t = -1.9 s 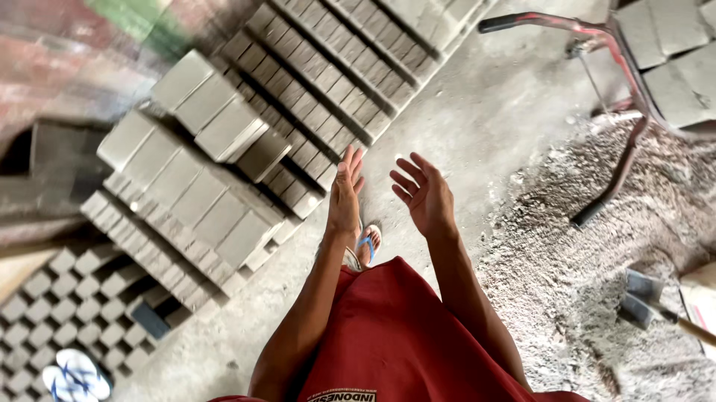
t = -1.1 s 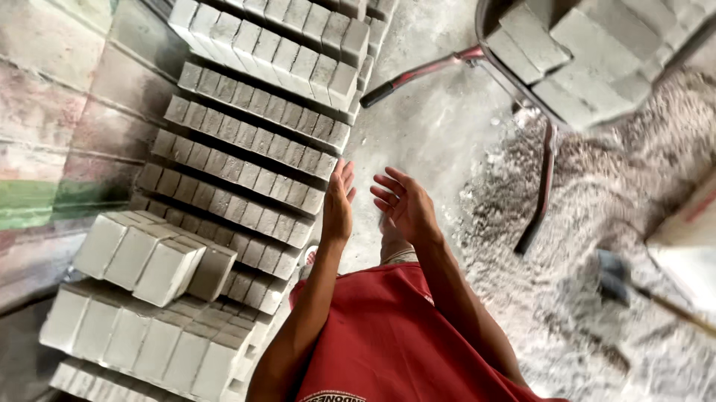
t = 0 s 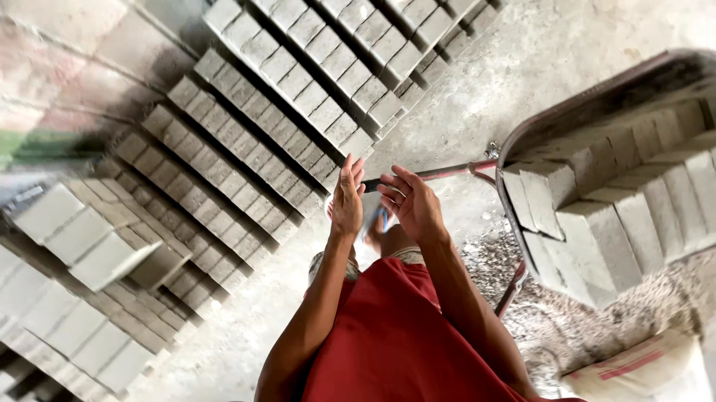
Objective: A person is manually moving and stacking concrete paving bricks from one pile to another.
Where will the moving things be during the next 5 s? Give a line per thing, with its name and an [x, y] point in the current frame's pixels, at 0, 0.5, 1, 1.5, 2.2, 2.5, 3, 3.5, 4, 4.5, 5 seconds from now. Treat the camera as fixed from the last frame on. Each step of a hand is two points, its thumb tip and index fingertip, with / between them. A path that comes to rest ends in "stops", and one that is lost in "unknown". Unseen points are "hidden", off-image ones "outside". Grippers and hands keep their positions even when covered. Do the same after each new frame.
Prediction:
gray concrete paving brick: [357, 145] [357, 145] [361, 157] [357, 148] [362, 156] [327, 178] [259, 245] [178, 285] [150, 265] [156, 261] [156, 270]
left hand: [342, 167]/[350, 154] [331, 164]/[334, 164] [334, 149]/[340, 161] [337, 154]/[348, 168] [327, 162]/[338, 173] [304, 210]/[309, 216] [235, 263]/[250, 259] [166, 306]/[179, 300] [135, 285]/[161, 287] [133, 286]/[163, 283] [261, 232]/[262, 229]
right hand: [407, 174]/[393, 168] [386, 148]/[386, 150] [383, 152]/[388, 164] [363, 142]/[370, 137] [361, 157]/[385, 150] [333, 183]/[346, 165] [267, 248]/[266, 225] [173, 257]/[194, 251] [153, 233]/[178, 218] [172, 227]/[170, 232] [271, 207]/[278, 204]

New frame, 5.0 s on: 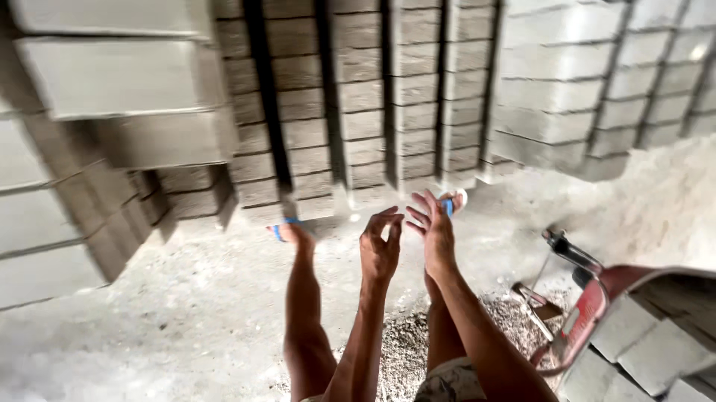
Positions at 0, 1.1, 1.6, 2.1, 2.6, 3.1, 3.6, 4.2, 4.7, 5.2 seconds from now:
gray concrete paving brick: [539, 151] [493, 178] [501, 170] [516, 162] [500, 177] [506, 190] [459, 194] [291, 193] [222, 128] [217, 125]
left hand: [397, 219]/[402, 218] [555, 161]/[516, 166] [565, 152]/[520, 158] [561, 149]/[523, 154] [528, 181]/[511, 200] [485, 172]/[470, 181] [423, 188]/[429, 192] [194, 226]/[197, 201] [83, 152]/[93, 130] [63, 147]/[64, 132]
right hand: [439, 202]/[425, 190] [495, 184]/[479, 181] [533, 163]/[503, 167] [554, 159]/[553, 156] [544, 178]/[537, 190] [556, 197]/[559, 196] [521, 218]/[525, 177] [312, 169]/[317, 167] [226, 100]/[264, 93] [219, 88]/[243, 89]

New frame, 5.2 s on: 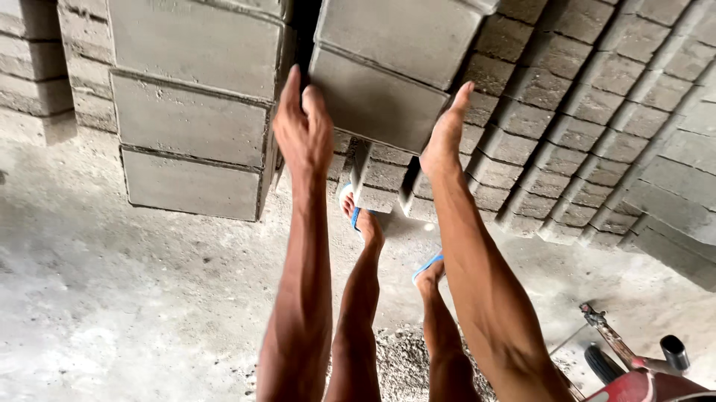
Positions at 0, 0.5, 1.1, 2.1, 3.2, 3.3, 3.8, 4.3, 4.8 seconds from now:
gray concrete paving brick: [375, 100] [382, 119] stops
gray concrete paving brick: [673, 212] [673, 212] [673, 212] [703, 237] [651, 256] [628, 253] [401, 213] [354, 148] [353, 139]
left hand: [309, 87]/[292, 67] [547, 240]/[538, 214] [709, 255]/[666, 239] outside/[673, 218] [631, 207]/[603, 220] [594, 209]/[574, 218] [340, 198]/[356, 214] [301, 134]/[306, 146] [302, 125]/[311, 133]
right hand: [474, 86]/[455, 86] [568, 250]/[544, 227] [652, 262]/[633, 248] outside/[692, 248] [660, 290]/[662, 268] [640, 286]/[643, 262] [416, 228]/[437, 213] [368, 161]/[388, 157] [380, 158]/[392, 140]

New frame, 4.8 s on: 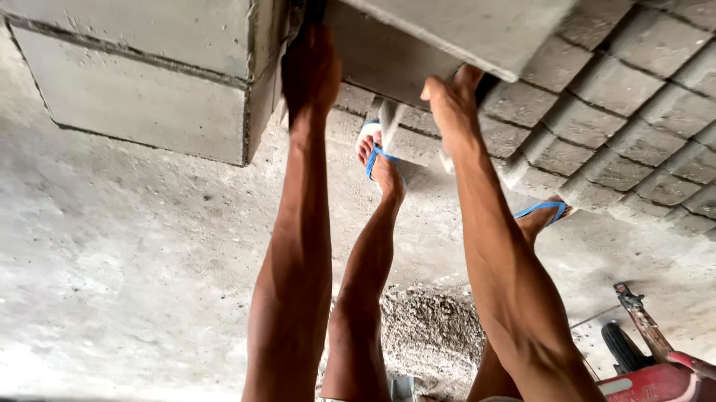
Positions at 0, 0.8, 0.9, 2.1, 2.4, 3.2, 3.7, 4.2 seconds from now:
gray concrete paving brick: [392, 58] [397, 75] stops
gray concrete paving brick: outside outside outside outside outside [705, 269] [427, 158] [392, 62]
left hand: [318, 27]/[331, 44] outside outside outside outside [633, 209]/[608, 186] [339, 132]/[340, 95] [313, 39]/[304, 17]
right hand: [429, 91]/[448, 64] outside outside outside outside [700, 302]/[704, 257] [546, 143]/[488, 118] [493, 80]/[471, 67]

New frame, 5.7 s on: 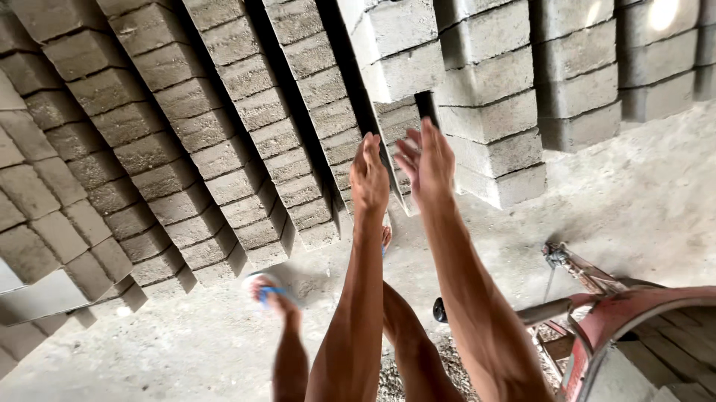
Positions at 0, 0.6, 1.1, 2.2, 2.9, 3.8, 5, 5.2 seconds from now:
gray concrete paving brick: [409, 74] [406, 97] [405, 106] [124, 320] [32, 288] outside stops
gray concrete paving brick: [401, 28] [401, 28] [401, 28] [401, 28] [401, 28] [401, 28] [395, 85] [395, 90]
left hand: [376, 142]/[372, 131] [362, 127]/[369, 127] [358, 136]/[367, 133] [68, 340]/[99, 316] outside [304, 168]/[302, 150] [388, 135]/[380, 129] [391, 139]/[379, 131]
right hand: [426, 122]/[424, 123] [418, 106]/[435, 119] [404, 124]/[421, 146] [60, 310]/[169, 289] [98, 256]/[111, 243] [375, 166]/[391, 152] [419, 108]/[428, 118] [407, 103]/[414, 119]

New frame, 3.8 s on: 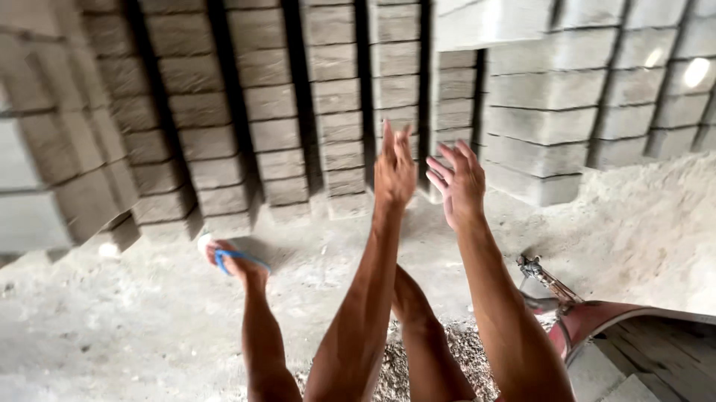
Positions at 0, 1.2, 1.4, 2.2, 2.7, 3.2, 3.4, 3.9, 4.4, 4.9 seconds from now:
gray concrete paving brick: [492, 25] [464, 81] [466, 85] [406, 156] [196, 242] [91, 233] [97, 223] [86, 229] stops
left hand: [400, 133]/[387, 117] [471, 122]/[446, 118] [461, 129]/[439, 121] [345, 160]/[337, 139] [134, 266]/[125, 239] [36, 253]/[26, 230] [42, 246]/[29, 226] [40, 253]/[21, 245] [336, 222]/[335, 218] [469, 143]/[469, 134]
right hand: [455, 149]/[460, 141] [477, 109]/[473, 121] [483, 99]/[468, 118] [439, 153]/[441, 152] [254, 204]/[244, 199] [169, 212]/[163, 207] [186, 199]/[187, 192] [182, 193]/[179, 197] [358, 213]/[364, 201] [498, 162]/[485, 158]

